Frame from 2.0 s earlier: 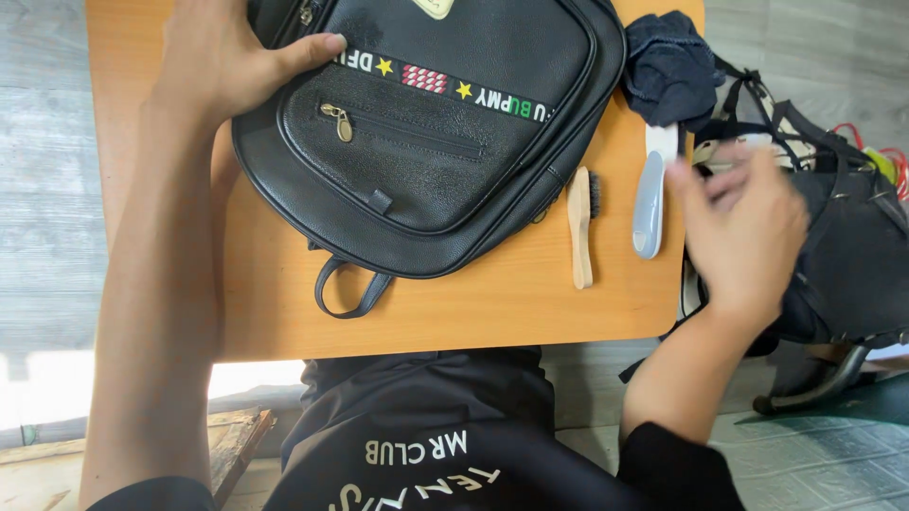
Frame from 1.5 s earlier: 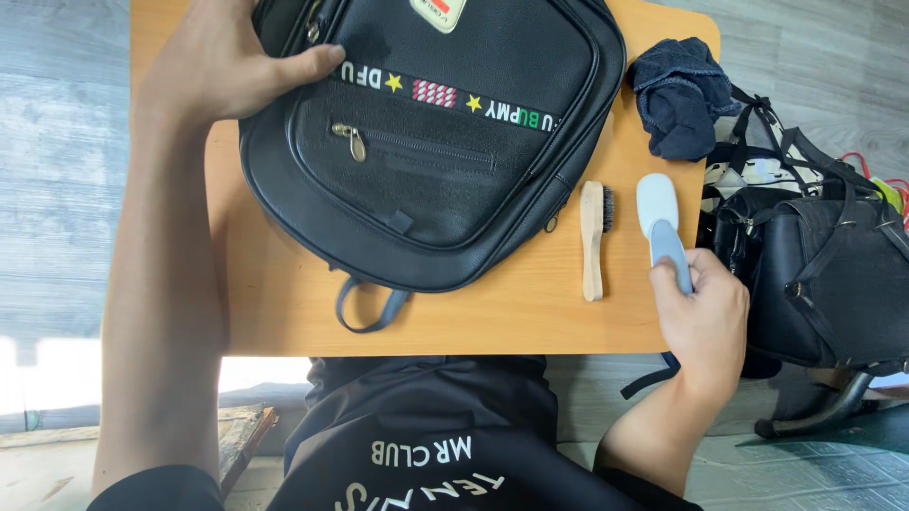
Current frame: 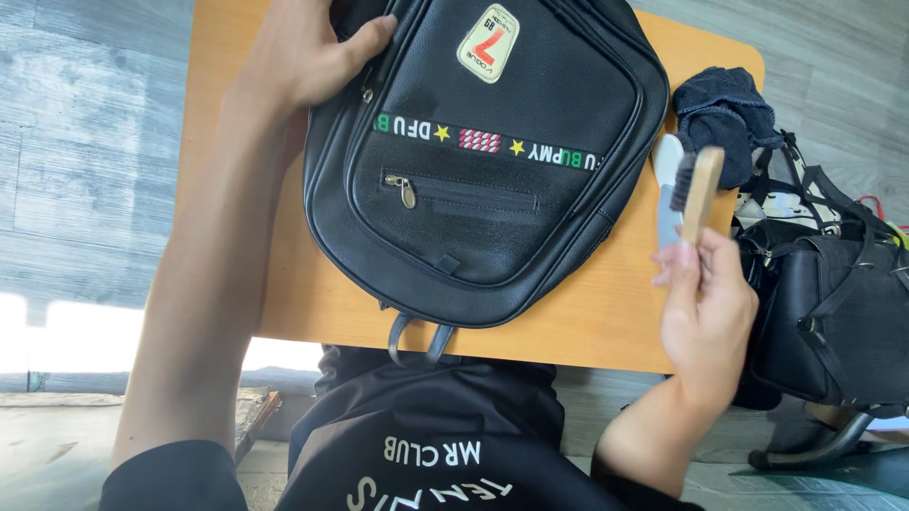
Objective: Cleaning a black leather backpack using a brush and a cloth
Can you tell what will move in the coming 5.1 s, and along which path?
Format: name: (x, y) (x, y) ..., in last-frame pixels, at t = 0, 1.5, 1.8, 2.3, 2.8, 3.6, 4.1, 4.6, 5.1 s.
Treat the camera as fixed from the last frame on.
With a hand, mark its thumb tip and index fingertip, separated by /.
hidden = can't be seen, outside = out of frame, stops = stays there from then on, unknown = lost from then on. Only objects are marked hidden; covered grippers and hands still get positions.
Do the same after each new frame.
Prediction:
black leather backpack: (481, 138) (494, 164) stops
wooden brush with dark bristles: (696, 216) (437, 167) (438, 163) (499, 118) (450, 168) (469, 117) (447, 117) (492, 41) (525, 17)
left hand: (384, 31)/(374, 2) (423, 57)/(421, 4) (424, 53)/(405, 31) (421, 49)/(410, 26) (423, 48)/(396, 38) (412, 44)/outside (411, 43)/outside (411, 43)/outside (415, 44)/outside
right hand: (680, 248)/(679, 236) (462, 180)/(451, 137) (462, 180)/(449, 140) (497, 155)/(497, 109) (477, 184)/(466, 141) (473, 154)/(470, 106) (470, 138)/(462, 87) (494, 87)/(495, 33) (519, 75)/(530, 12)

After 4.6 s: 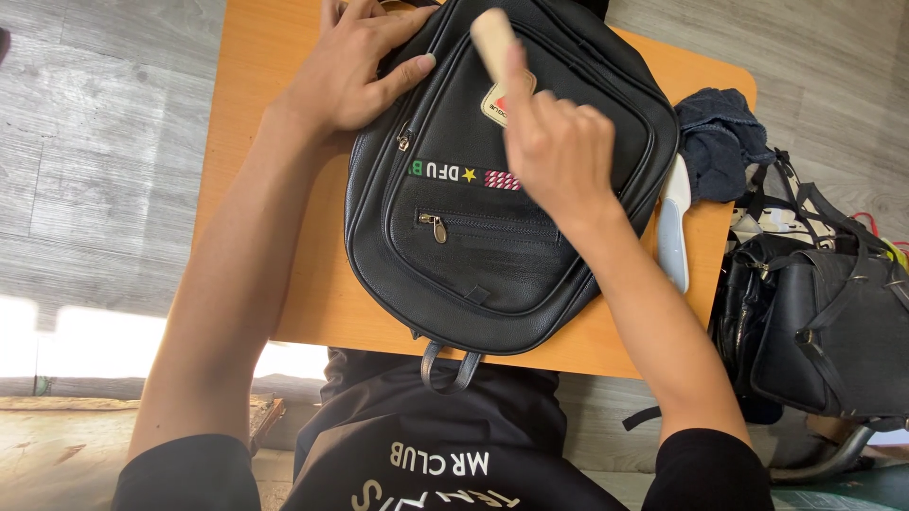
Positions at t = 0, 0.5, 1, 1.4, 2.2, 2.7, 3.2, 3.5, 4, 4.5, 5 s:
wooden brush with dark bristles: (503, 60) (534, 38) (536, 78) (573, 82) (509, 185) (578, 137) (541, 191) (591, 169) (590, 193) (604, 182) (626, 135)
left hand: (429, 61)/(444, 7) (432, 62)/(448, 13) (432, 62)/(448, 11) (433, 61)/(448, 8) (433, 59)/(447, 7) (433, 60)/(447, 8) (431, 62)/(444, 9) (432, 62)/(439, 30) (428, 62)/(410, 57) unknown
right hand: (504, 102)/(507, 52) (527, 91)/(539, 33) (547, 111)/(552, 61) (562, 125)/(576, 72) (533, 198)/(522, 159) (578, 173)/(581, 129) (559, 217)/(556, 175) (589, 200)/(598, 158) (596, 222)/(597, 184) (616, 210)/(629, 168) (635, 162)/(641, 127)

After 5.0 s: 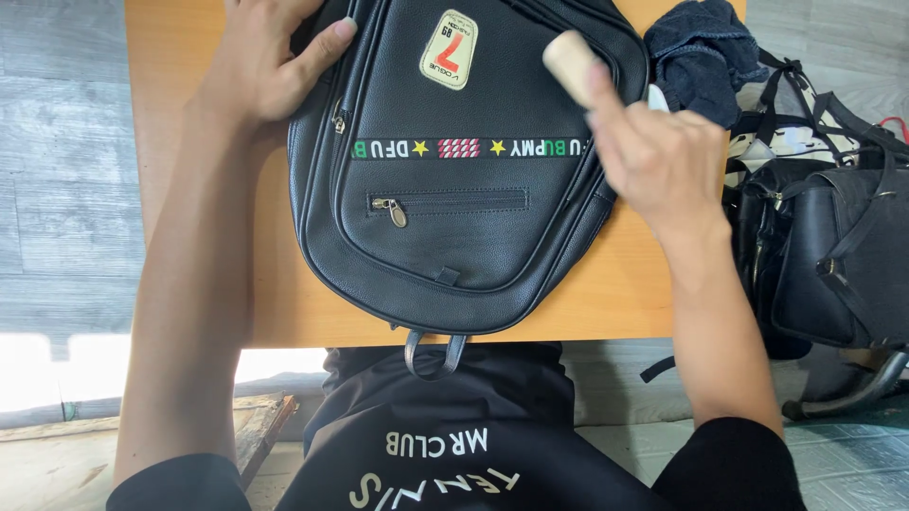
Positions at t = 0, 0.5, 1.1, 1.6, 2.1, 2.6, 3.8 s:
wooden brush with dark bristles: (584, 78) (565, 46) (488, 59) (472, 10) (441, 22) (507, 180) (621, 252)
left hand: (350, 27)/(297, 40) (346, 24)/(320, 28) (343, 27)/(335, 17) (339, 28)/outside (340, 29)/outside (346, 25)/(341, 12) (345, 26)/outside
right hand: (601, 107)/(598, 65) (587, 73)/(571, 33) (527, 73)/(507, 27) (498, 55)/(480, 5) (468, 76)/(439, 25) (536, 221)/(529, 201) (724, 206)/(797, 155)

